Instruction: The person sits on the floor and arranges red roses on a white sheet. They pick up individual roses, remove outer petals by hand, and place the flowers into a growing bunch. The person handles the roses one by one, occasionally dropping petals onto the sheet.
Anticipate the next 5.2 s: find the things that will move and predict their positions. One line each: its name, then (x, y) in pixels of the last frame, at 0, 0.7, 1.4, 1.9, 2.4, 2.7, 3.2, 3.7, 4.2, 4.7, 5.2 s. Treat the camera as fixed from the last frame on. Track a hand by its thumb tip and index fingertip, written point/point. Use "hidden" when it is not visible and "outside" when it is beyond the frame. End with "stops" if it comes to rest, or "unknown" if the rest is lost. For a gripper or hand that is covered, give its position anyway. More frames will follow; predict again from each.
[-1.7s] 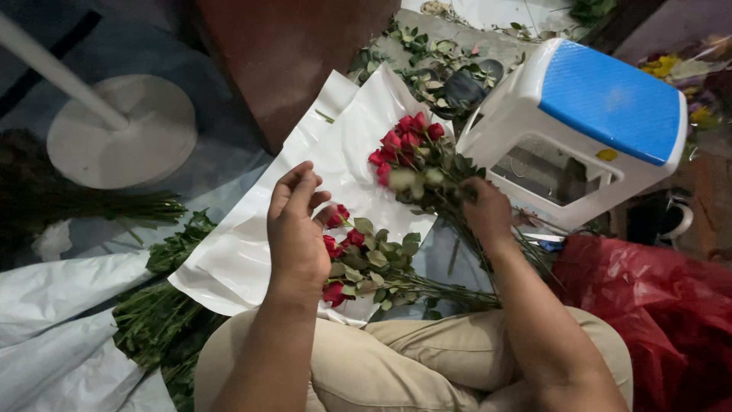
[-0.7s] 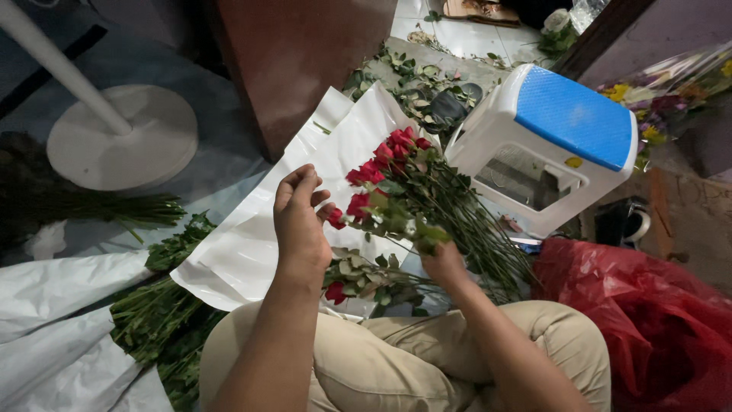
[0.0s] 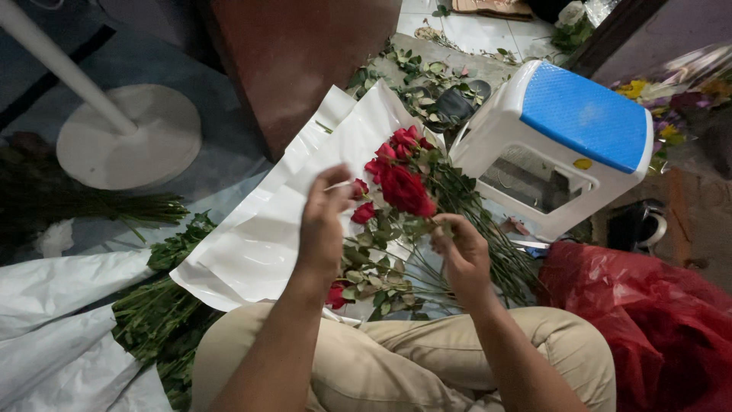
red rose with leafy stem: (414, 200) (476, 241) (479, 252) (478, 245) (473, 244) (477, 252) (451, 248) (478, 272) (469, 271) (441, 271) (393, 224)
left hand: (345, 194)/(347, 169) (454, 275)/(448, 269) (446, 269)/(451, 275) (445, 264)/(448, 278) (448, 261)/(454, 269) (453, 261)/(442, 279) (452, 267)/(460, 266) (472, 299)/(467, 293) (460, 278)/(466, 285) (454, 278)/(451, 281) (413, 236)/(405, 218)
right hand: (440, 228)/(431, 224) (450, 300)/(464, 233) (457, 283)/(493, 255) (454, 283)/(463, 280) (475, 272)/(462, 277) (483, 287)/(468, 284) (515, 272)/(536, 273) (463, 293)/(484, 265) (445, 306)/(476, 260) (468, 272)/(480, 274) (656, 257)/(667, 239)

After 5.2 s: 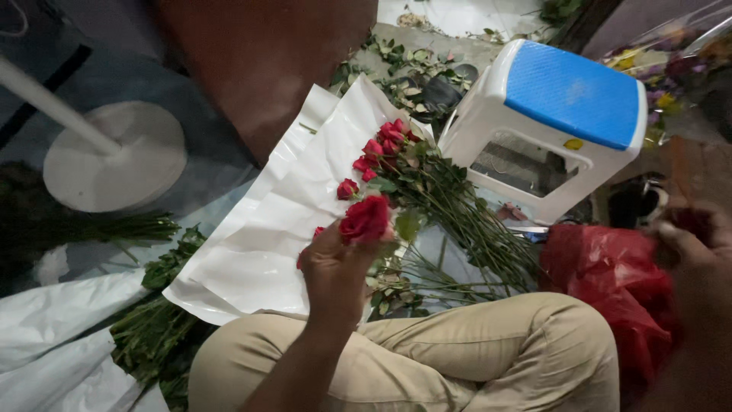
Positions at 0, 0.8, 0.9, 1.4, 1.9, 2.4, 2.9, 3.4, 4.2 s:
red rose with leafy stem: (371, 223) (346, 193) (349, 190) (424, 171) (420, 170) hidden hidden hidden hidden
red rose with leafy stem: hidden hidden hidden hidden (363, 275) (377, 198) (361, 191) (406, 269) (422, 285)
left hand: (390, 234)/(382, 216) (337, 197)/(328, 181) (338, 193)/(335, 174) (276, 192)/(279, 181) (269, 195)/(278, 186) (234, 192)/(239, 186) (357, 208)/(359, 198) (392, 276)/(407, 256) (417, 277)/(412, 281)
right hand: (651, 233)/(662, 213) (409, 246)/(402, 239) (420, 233)/(407, 230) (443, 207)/(465, 190) (408, 268)/(403, 265) (422, 245)/(416, 232) (412, 254)/(403, 249) (432, 306)/(429, 235) (413, 303)/(440, 262)

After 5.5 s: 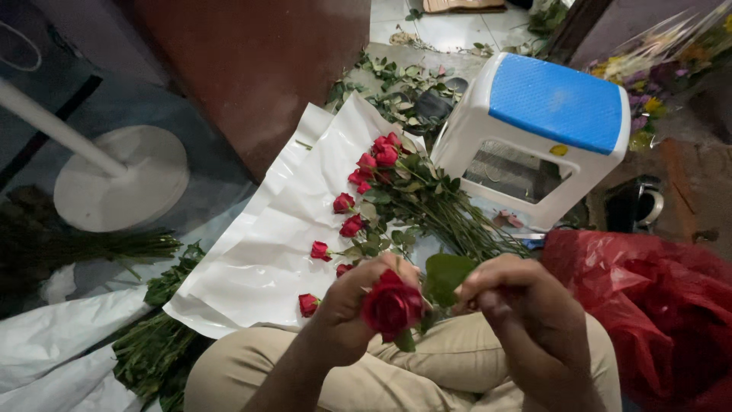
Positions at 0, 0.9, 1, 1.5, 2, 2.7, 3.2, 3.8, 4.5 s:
red rose with leafy stem: (395, 307) (391, 321) (398, 320) (403, 323) (385, 248) (315, 215) (315, 220) (296, 220) (411, 175)
left hand: (409, 304)/(417, 301) (391, 313)/(409, 317) (391, 308)/(411, 316) (399, 314)/(413, 314) (379, 265)/(373, 264) (311, 213)/(308, 201) (331, 229)/(337, 223) (311, 220)/(312, 215) (302, 199)/(297, 189)
right hand: (487, 297)/(475, 291) (401, 339)/(414, 302) (402, 335)/(421, 312) (575, 313)/(555, 309) (523, 253)/(529, 231) (392, 267)/(389, 258) (484, 225)/(493, 191) (529, 184)/(534, 196) (451, 211)/(453, 204)

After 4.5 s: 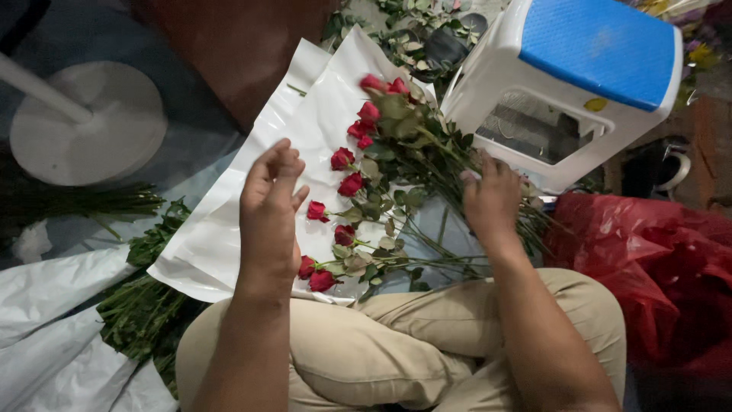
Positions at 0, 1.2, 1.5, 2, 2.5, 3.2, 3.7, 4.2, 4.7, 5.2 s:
large open red rose: hidden (387, 183) (340, 194) (266, 235) (306, 289) (344, 338) (371, 329) (374, 323) (307, 275) (246, 238)
small red rose with loose petals: hidden (381, 125) (363, 136) (343, 207) (388, 249) (440, 310) (473, 285) (455, 306) (393, 249) (333, 201)
left hand: (298, 156)/(291, 143) (400, 221)/(383, 176) (371, 205)/(373, 191) (377, 230)/(377, 191) (396, 259)/(407, 257) (414, 301)/(415, 289) (452, 305)/(451, 273) (441, 297)/(449, 297) (397, 262)/(395, 246) (323, 214)/(310, 190)
right hand: (464, 172)/(466, 164) (442, 218)/(434, 207) (440, 213)/(426, 201) (425, 229)/(404, 211) (443, 299)/(448, 225) (447, 337)/(460, 276) (468, 303)/(467, 278) (548, 264)/(534, 288) (709, 267)/outside (450, 267)/(434, 241)

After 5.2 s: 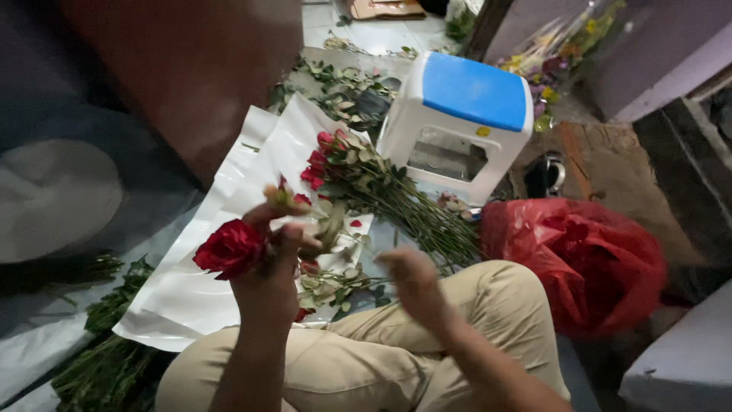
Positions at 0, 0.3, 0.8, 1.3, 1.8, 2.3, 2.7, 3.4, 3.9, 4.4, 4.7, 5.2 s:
large open red rose: (233, 248) (240, 227) (246, 224) (289, 239) (378, 228) (346, 224) (348, 236) (339, 225) (328, 221) (318, 213) (318, 212) (333, 218)
small red rose with loose petals: (300, 212) (670, 148) hidden hidden hidden hidden hidden hidden hidden hidden hidden hidden
left hand: (293, 221)/(281, 206) (287, 207)/(287, 199) (288, 203)/(289, 201) (321, 228)/(320, 216) (343, 245)/(337, 217) (336, 237)/(331, 231) (333, 245)/(332, 245) (336, 235)/(324, 248) (333, 237)/(330, 221) (324, 238)/(307, 248) (315, 238)/(299, 250) (326, 245)/(307, 255)
right hand: (402, 268)/(385, 249) (515, 106)/(521, 91) (510, 57)/(541, 49) (372, 250)/(363, 232) (374, 266)/(379, 265) (364, 277)/(371, 209) (345, 261)/(357, 236) (359, 230)/(353, 211) (371, 226)/(364, 223) (409, 228)/(409, 212) (384, 216)/(374, 234) (330, 248)/(346, 218)

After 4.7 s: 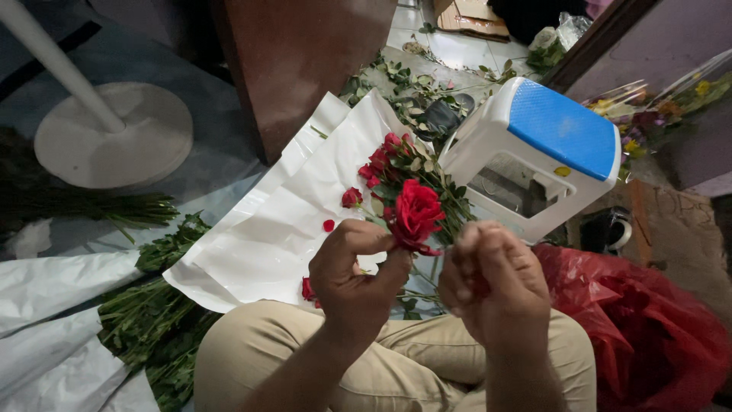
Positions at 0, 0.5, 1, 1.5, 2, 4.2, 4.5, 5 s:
large open red rose: (416, 215) (430, 225) (446, 227) (457, 238) (430, 226) hidden hidden hidden
red rose with long stem: (360, 206) (360, 206) (360, 206) (360, 206) (360, 206) (385, 212) (399, 174) (506, 217)
left hand: (405, 240)/(390, 249) (418, 251)/(400, 256) (441, 253)/(440, 239) (445, 253)/(444, 248) (428, 245)/(436, 230) unknown
right hand: (485, 235)/(469, 252) (417, 254)/(439, 228) (446, 247)/(444, 235) (463, 261)/(469, 256) (573, 283)/(575, 280) (399, 244)/(397, 242) (418, 218)/(414, 214) (498, 251)/(489, 241)

